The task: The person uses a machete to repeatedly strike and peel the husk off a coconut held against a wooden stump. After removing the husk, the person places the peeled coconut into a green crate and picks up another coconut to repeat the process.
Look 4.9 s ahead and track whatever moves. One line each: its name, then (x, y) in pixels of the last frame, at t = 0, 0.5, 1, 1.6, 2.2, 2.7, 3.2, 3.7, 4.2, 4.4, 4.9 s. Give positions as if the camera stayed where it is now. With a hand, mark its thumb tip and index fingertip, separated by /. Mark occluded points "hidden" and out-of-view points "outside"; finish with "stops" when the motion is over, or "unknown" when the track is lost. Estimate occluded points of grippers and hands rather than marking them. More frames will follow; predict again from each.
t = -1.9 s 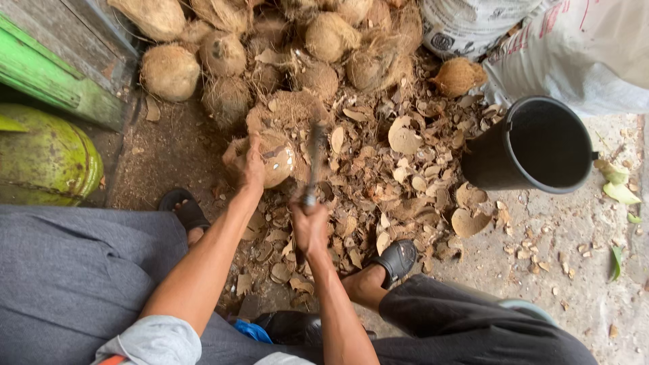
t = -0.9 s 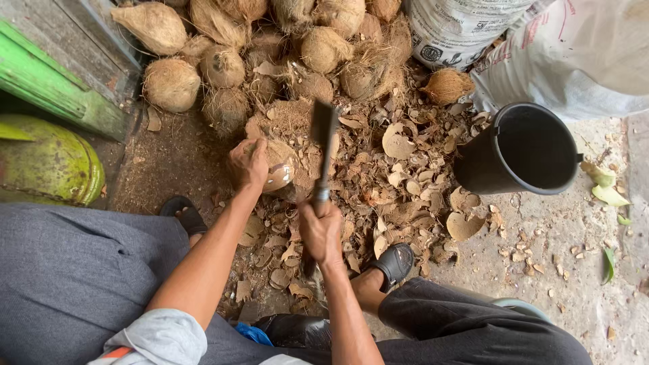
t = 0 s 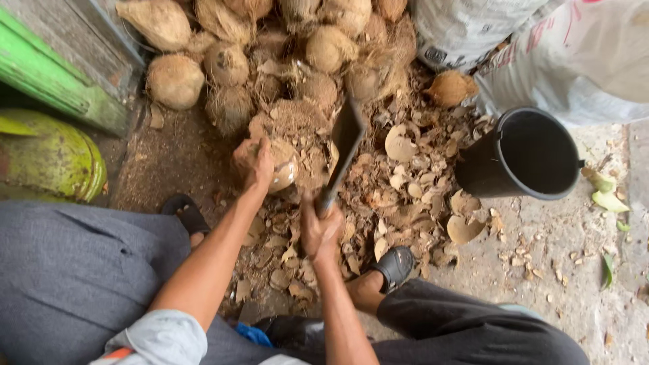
machete with wooden handle: (338, 174) (331, 177) (302, 189) (300, 189) (300, 188) (299, 186) (316, 186) (312, 194) (325, 185) (316, 191) (309, 185)
left hand: (263, 137)/(264, 148) (263, 142)/(251, 149) (256, 143)/(248, 153) (253, 144)/(251, 155) (251, 145)/(255, 156) (258, 144)/(267, 157) (257, 145)/(264, 157) (266, 131)/(261, 148) (254, 134)/(249, 147) (257, 132)/(248, 141) (265, 137)/(255, 146)
right hand: (308, 199)/(310, 218) (310, 198)/(316, 217) (300, 209)/(300, 220) (300, 211)/(298, 224) (302, 214)/(301, 227) (303, 208)/(304, 214) (305, 209)/(303, 221) (297, 221)/(300, 232) (301, 212)/(303, 227) (301, 214)/(306, 220) (293, 212)/(292, 225)

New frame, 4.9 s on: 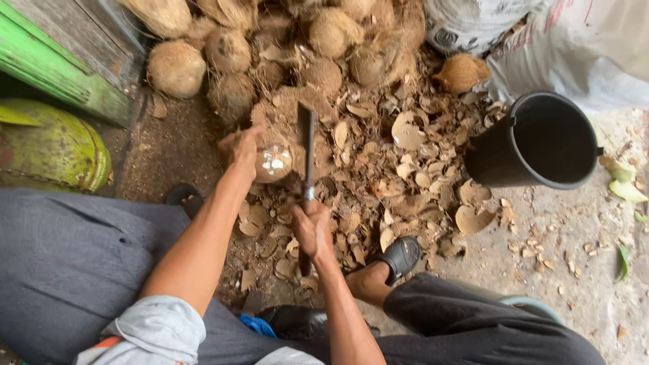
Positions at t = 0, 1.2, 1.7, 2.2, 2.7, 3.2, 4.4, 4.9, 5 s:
machete with wooden handle: (308, 176) (342, 167) (334, 166) (312, 181) (309, 184) (334, 173) (298, 175) (306, 188) (311, 187)
partly shelled coconut with white patches: (267, 157) (276, 154) (276, 150) (276, 156) (278, 156) (280, 152) (272, 151) (266, 153) (263, 155)
left hand: (263, 128)/(253, 137) (273, 127)/(258, 131) (268, 130)/(259, 139) (270, 130)/(252, 136) (272, 131)/(268, 136) (281, 126)/(273, 131) (252, 123)/(250, 142) (247, 127)/(245, 143) (251, 129)/(243, 140)
right hand: (292, 205)/(292, 218) (311, 193)/(314, 210) (309, 198)/(310, 217) (295, 206)/(299, 214) (297, 204)/(301, 218) (308, 194)/(307, 206) (298, 194)/(299, 208) (296, 208)/(299, 216) (298, 205)/(304, 212)

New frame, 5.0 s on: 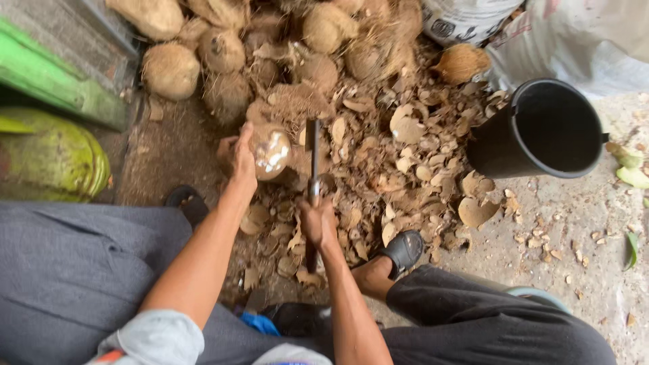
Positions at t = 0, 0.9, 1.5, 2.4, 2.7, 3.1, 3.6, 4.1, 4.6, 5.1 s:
machete with wooden handle: (313, 182) (345, 167) (336, 177) (344, 168) (334, 173) (325, 165) (307, 182) (301, 178) (304, 180) (305, 182)
partly shelled coconut with white patches: (265, 152) (281, 143) (281, 147) (279, 147) (279, 149) (272, 139) (269, 148) (267, 151) (267, 156) (267, 157)
left hand: (253, 126)/(245, 138) (285, 114)/(278, 123) (287, 111)/(279, 121) (280, 116)/(276, 125) (280, 119)/(275, 131) (268, 120)/(268, 128) (261, 126)/(257, 149) (262, 126)/(259, 131) (265, 128)/(259, 133) (263, 132)/(256, 138)
right hand: (301, 201)/(306, 208) (322, 186)/(322, 202) (313, 183)/(319, 209) (316, 186)/(319, 206) (312, 193)/(309, 199) (304, 195)/(310, 216) (298, 199)/(303, 212) (298, 191)/(301, 207) (293, 197)/(297, 210) (294, 203)/(293, 210)

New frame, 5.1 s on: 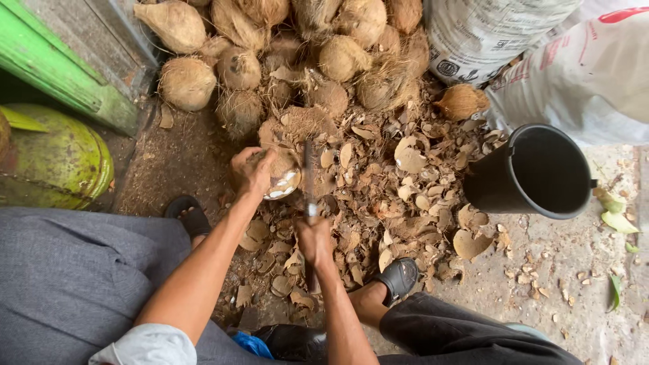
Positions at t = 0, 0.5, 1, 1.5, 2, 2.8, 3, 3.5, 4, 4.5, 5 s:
machete with wooden handle: (310, 201) (316, 203) (380, 206) (319, 198) (328, 191) (315, 206) (333, 200) (357, 194) (320, 191) (331, 195) (321, 216)
partly shelled coconut with white patches: (275, 173) (279, 165) (275, 167) (277, 167) (276, 165) (274, 173) (287, 176) (290, 171) (288, 163) (292, 167) (286, 172)
left hand: (273, 149)/(266, 154) (272, 141)/(264, 154) (276, 140)/(266, 147) (275, 134)/(271, 146) (276, 134)/(272, 140) (273, 142)/(272, 152) (283, 139)/(282, 143) (290, 137)/(283, 147) (291, 138)/(286, 142) (292, 136)/(282, 134) (279, 146)/(273, 147)
right hand: (298, 221)/(297, 228) (299, 224)/(303, 239) (358, 211)/(358, 219) (306, 216)/(306, 226) (307, 205)/(311, 224) (300, 222)/(297, 227) (314, 215)/(312, 218) (326, 213)/(325, 229) (312, 217)/(314, 228) (310, 209)/(310, 225) (303, 229)/(308, 240)

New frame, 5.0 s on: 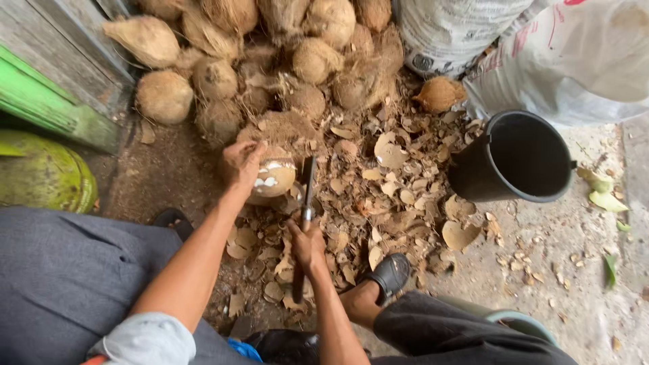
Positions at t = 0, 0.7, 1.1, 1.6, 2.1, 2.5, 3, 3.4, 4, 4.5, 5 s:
machete with wooden handle: (307, 211) (309, 199) (317, 193) (301, 197) (295, 200) (305, 210) (305, 199) (306, 197) (299, 197) (322, 182) (322, 180)
left hand: (261, 145)/(255, 148) (262, 140)/(261, 150) (260, 140)/(258, 150) (260, 139)/(258, 146) (256, 145)/(255, 148) (262, 140)/(265, 143) (266, 138)/(261, 140) (266, 138)/(262, 141) (258, 140)/(259, 146) (257, 159)/(257, 153) (255, 153)/(254, 148)
right hand: (290, 225)/(296, 235) (293, 212)/(296, 231) (301, 205)/(297, 218) (291, 212)/(292, 225) (286, 217)/(278, 232) (289, 218)/(295, 231) (294, 215)/(295, 225) (291, 213)/(290, 221) (287, 214)/(293, 227) (294, 212)/(299, 223) (295, 202)/(297, 214)

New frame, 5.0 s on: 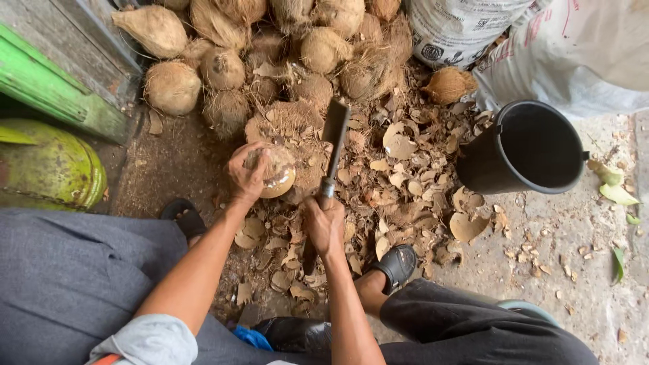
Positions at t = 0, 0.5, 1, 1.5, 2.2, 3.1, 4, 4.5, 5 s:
machete with wooden handle: (331, 174) (326, 176) (299, 196) (316, 184) (307, 188) (307, 191) (313, 174) (306, 188) (313, 198)
partly shelled coconut with white patches: (271, 171) (268, 160) (268, 155) (271, 159) (267, 161) (268, 168) (269, 162) (268, 165) (271, 169)
left hand: (263, 147)/(262, 142) (253, 138)/(254, 140) (256, 140)/(235, 148) (272, 141)/(263, 136) (260, 131)/(259, 142) (264, 130)/(256, 151) (261, 135)/(255, 154) (261, 137)/(256, 156) (271, 138)/(264, 155)
right hand: (303, 196)/(305, 209) (304, 196)/(308, 210) (284, 209)/(294, 210) (300, 203)/(303, 208) (294, 204)/(298, 212) (296, 201)/(300, 216) (294, 195)/(299, 210) (297, 198)/(296, 212) (299, 210)/(306, 226)

